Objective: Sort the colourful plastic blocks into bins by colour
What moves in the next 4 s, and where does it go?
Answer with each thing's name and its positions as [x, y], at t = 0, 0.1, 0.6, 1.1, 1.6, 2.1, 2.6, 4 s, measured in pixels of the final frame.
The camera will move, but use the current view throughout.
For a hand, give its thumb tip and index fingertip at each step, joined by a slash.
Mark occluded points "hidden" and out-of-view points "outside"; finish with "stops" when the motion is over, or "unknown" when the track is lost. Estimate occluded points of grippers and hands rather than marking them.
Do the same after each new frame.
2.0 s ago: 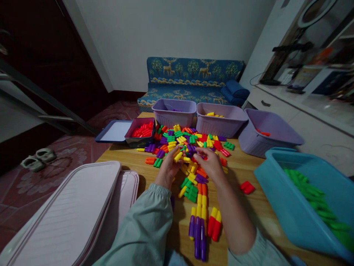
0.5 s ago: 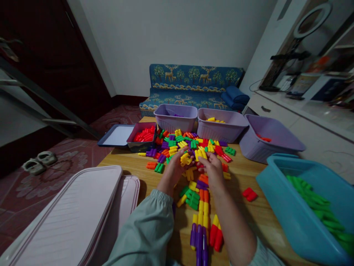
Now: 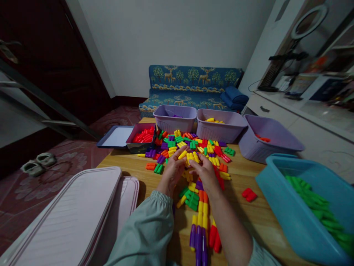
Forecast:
first handful of yellow blocks: [189, 157] [190, 157] [192, 158] [190, 159] [196, 159] [207, 157] [222, 117] [214, 121]
left hand: [188, 158]/[186, 145] [188, 157]/[185, 145] [190, 158]/[183, 143] [171, 147]/[185, 143] [185, 152]/[188, 146] [193, 169]/[191, 154] [189, 168]/[191, 163] [184, 152]/[187, 151]
right hand: [189, 159]/[190, 156] [191, 158]/[192, 155] [190, 159]/[195, 156] [185, 162]/[188, 157] [190, 158]/[194, 156] [201, 155]/[206, 154] [220, 114]/[222, 114] [206, 174]/[208, 171]

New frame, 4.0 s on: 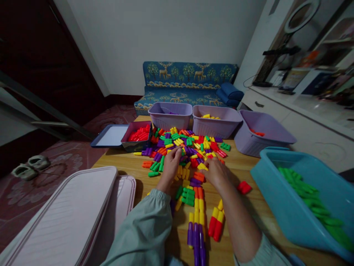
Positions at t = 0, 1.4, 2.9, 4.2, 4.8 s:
long purple, yellow and orange block chain: [199, 223] [201, 183] [202, 187] stops
left hand: [180, 148]/[184, 147] [185, 159]/[188, 157] [176, 151]/[177, 146] [178, 149]/[173, 150] [170, 174]/[175, 165]
right hand: [203, 170]/[205, 167] [197, 170]/[195, 158] [197, 162]/[194, 153] [195, 153]/[196, 151] [197, 153]/[194, 151]

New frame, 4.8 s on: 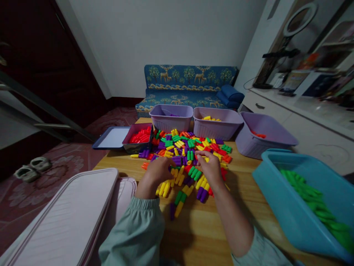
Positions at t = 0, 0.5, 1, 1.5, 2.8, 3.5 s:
second handful of yellow blocks: [204, 160] [203, 161] [194, 164] [191, 166] [199, 160] [194, 162]
left hand: [170, 176]/[176, 167] [174, 165]/[176, 163] [184, 154]/[183, 164] unknown
right hand: [198, 155]/[195, 154] [196, 156]/[193, 156] [204, 149]/[191, 152] [189, 156]/[189, 153] [203, 151]/[202, 152] [198, 152]/[195, 152]

